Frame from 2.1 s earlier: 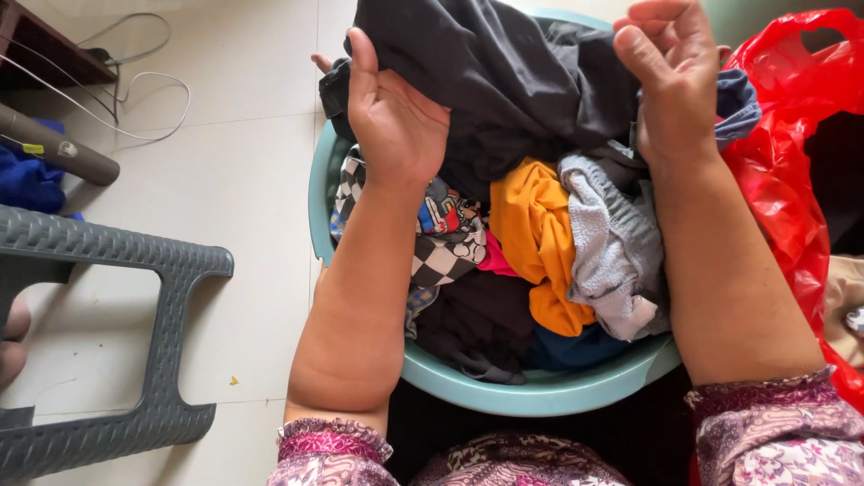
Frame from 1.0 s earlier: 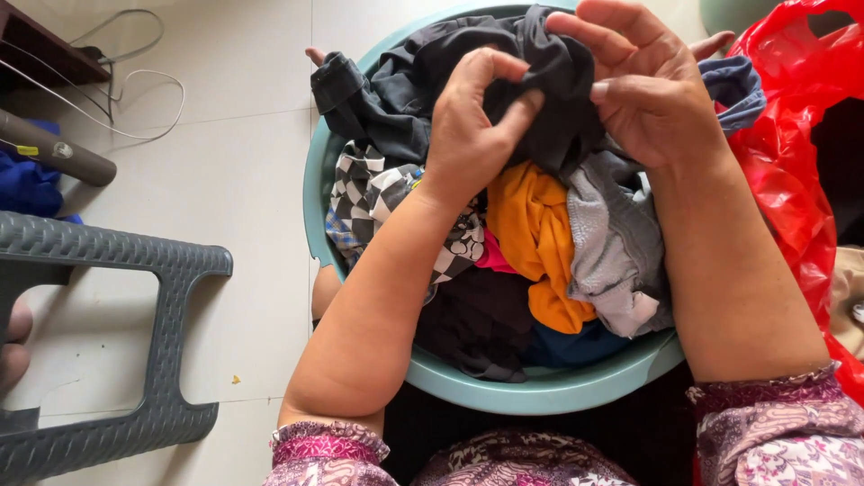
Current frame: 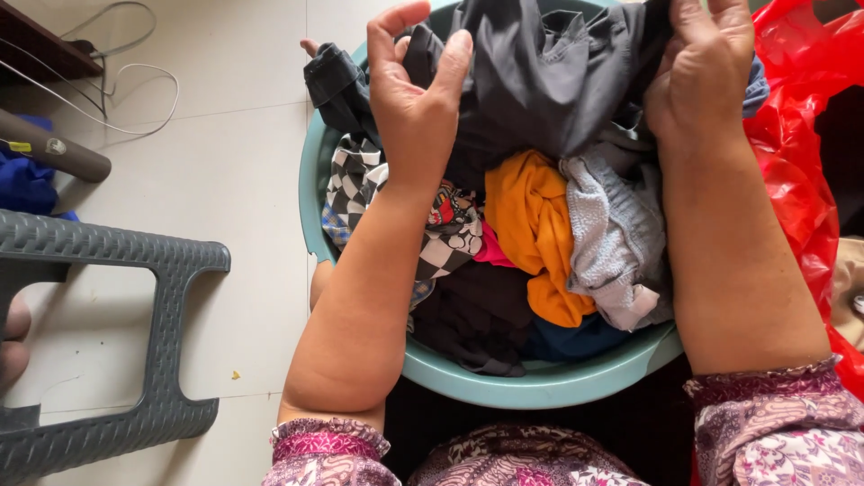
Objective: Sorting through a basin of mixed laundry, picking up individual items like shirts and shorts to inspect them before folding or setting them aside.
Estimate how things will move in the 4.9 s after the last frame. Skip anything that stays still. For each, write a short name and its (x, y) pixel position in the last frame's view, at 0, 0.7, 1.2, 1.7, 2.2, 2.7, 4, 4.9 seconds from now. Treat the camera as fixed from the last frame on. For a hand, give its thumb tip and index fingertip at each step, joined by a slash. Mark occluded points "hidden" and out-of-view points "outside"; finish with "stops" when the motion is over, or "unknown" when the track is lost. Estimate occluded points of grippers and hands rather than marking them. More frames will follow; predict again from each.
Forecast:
dark gray garment: (540, 74) (536, 97) (560, 85) (567, 78) (547, 82) (556, 80) (512, 74) (535, 80)
left hand: (462, 53)/(430, 16) (470, 87)/(475, 79) (529, 140)/(508, 89) (504, 90)/(477, 88) (594, 181)/(554, 186) (560, 131)/(536, 116) (407, 31)/(422, 17) (436, 48)/(432, 57)
right hand: outside (635, 21)/(623, 38) (651, 35)/outside (713, 13)/(732, 14) (718, 10)/(734, 16) (690, 13)/(695, 1) (608, 61)/(593, 20) (628, 39)/(651, 5)

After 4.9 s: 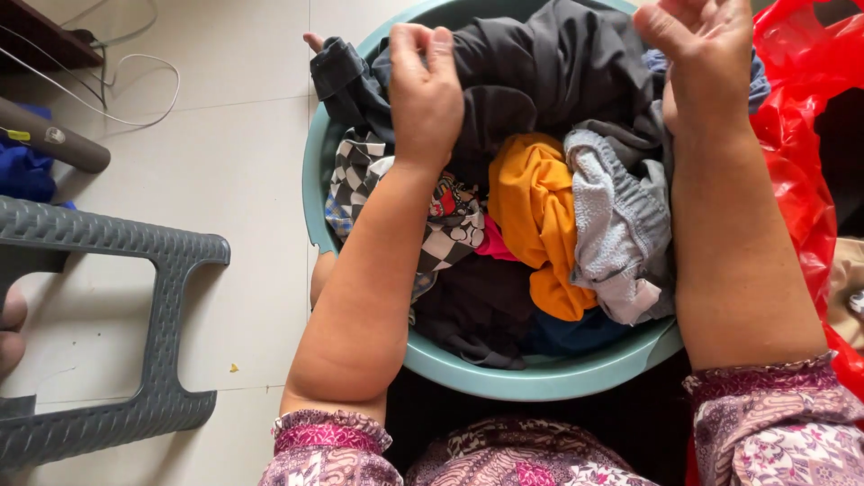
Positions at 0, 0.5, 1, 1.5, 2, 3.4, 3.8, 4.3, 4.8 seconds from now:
dark gray garment: (540, 70) (552, 74) (545, 73) (508, 65) (560, 78) (554, 95) (545, 94) (567, 77) (561, 67)
left hand: (441, 36)/(436, 46) (523, 55)/(494, 47) (430, 31)/(443, 41) (384, 27)/(425, 22) (523, 155)/(514, 108) (527, 72)/(528, 84) (506, 60)/(513, 77) (526, 108)/(520, 84) (493, 100)/(458, 57)
right hand: (635, 31)/outside (614, 48)/(613, 21) outside (589, 73)/(590, 43) (662, 12)/outside (634, 54)/(628, 50) (606, 101)/(598, 38) unknown

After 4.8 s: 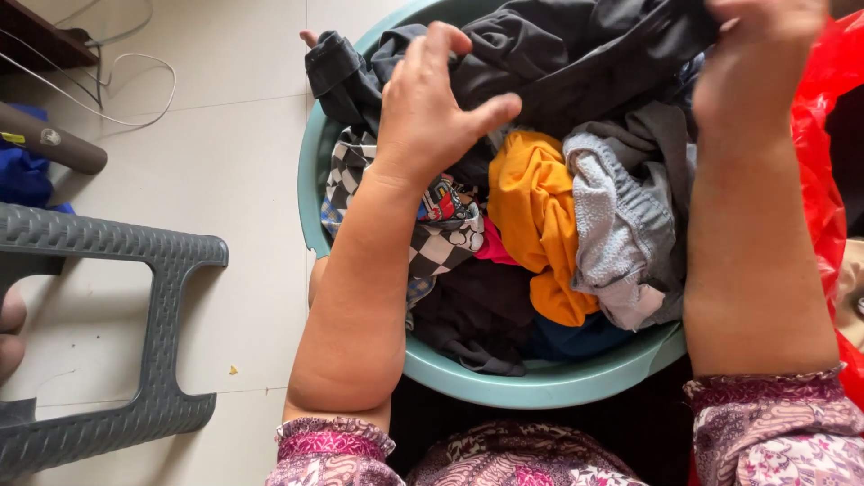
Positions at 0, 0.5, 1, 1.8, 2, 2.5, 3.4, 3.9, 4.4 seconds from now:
dark gray garment: (567, 65) (527, 56) (565, 66) (553, 82) (562, 130) (566, 151) (483, 109) (525, 54) (585, 68)
left hand: (497, 99)/(462, 55) (397, 23)/(392, 5) (515, 67)/(519, 62) (442, 21)/(478, 14) (441, 40)/(491, 127) (509, 78)/(488, 63) (325, 29)/(367, 7) (316, 25)/outside (537, 113)/(539, 40)
right hand: (685, 17)/outside (652, 30)/outside (626, 69)/(644, 30) (664, 54)/(638, 3) (819, 7)/(725, 104) (590, 89)/(586, 55) (620, 126)/(597, 83) (645, 51)/(658, 27) (584, 83)/outside

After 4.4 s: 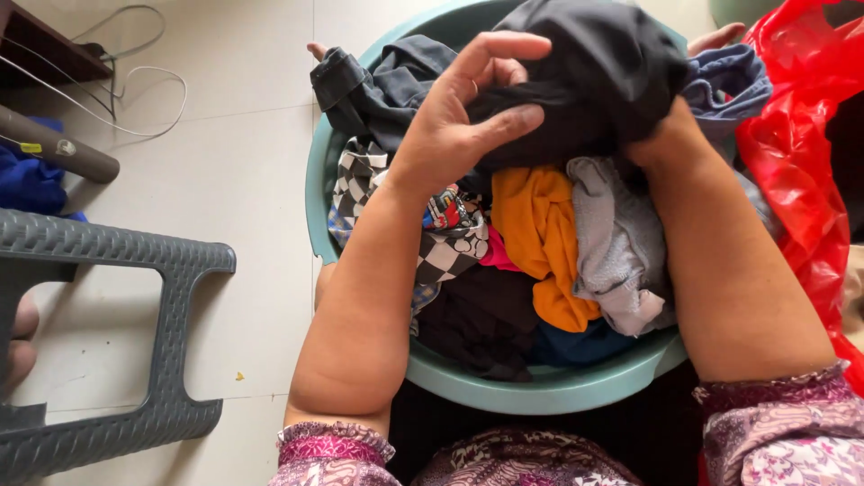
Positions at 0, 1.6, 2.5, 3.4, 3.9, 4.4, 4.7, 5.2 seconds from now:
dark gray garment: (581, 78) (581, 82) (565, 82) (557, 98) (544, 100) (591, 67) (578, 77) (531, 82)
left hand: (534, 122)/(535, 52) (474, 83)/(476, 49) (531, 108)/(561, 55) (516, 73)/(527, 88) (480, 53)/(492, 52) (529, 99)/(523, 84) (507, 91)/(509, 80) (421, 42)/(440, 15)

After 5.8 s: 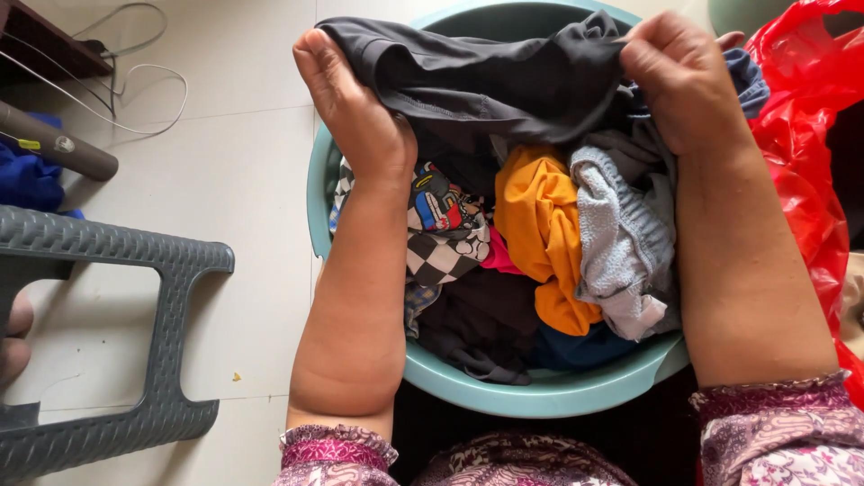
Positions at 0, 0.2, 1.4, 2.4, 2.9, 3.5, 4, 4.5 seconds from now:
dark gray garment: (493, 84) (499, 70) (542, 75) (529, 69) (562, 76) (527, 81) (575, 69) (538, 75)
left hand: (313, 49)/(354, 53) (317, 50)/(351, 44) (521, 74)/(511, 13) (518, 117)/outside (550, 108)/(542, 111) (463, 40)/(518, 31) (561, 132)/(530, 45) (482, 47)/(527, 34)
right hand: (632, 50)/(634, 50) (685, 11)/outside (629, 45)/(638, 41) (579, 92)/(583, 38) (726, 5)/outside (568, 127)/(574, 15) (696, 14)/(676, 13) (691, 8)/outside

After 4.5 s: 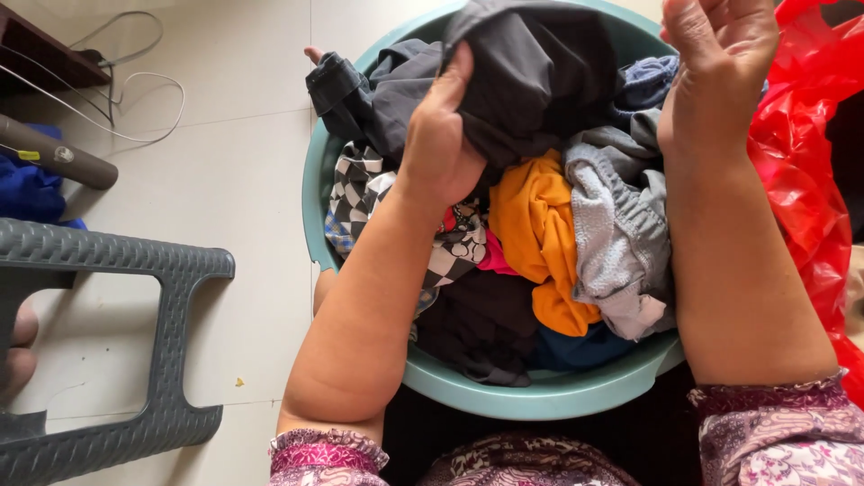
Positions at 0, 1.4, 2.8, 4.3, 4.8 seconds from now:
dark gray garment: (520, 78) (539, 81) (516, 98) (510, 96) (504, 93)
left hand: (463, 52)/(508, 38) (557, 107)/(555, 109) (509, 89)/(518, 67) (391, 39)/(441, 22) (480, 121)/(502, 111)
right hand: (669, 8)/outside (646, 18)/outside (592, 70)/(597, 58) (596, 114)/(592, 64) (558, 113)/(546, 79)

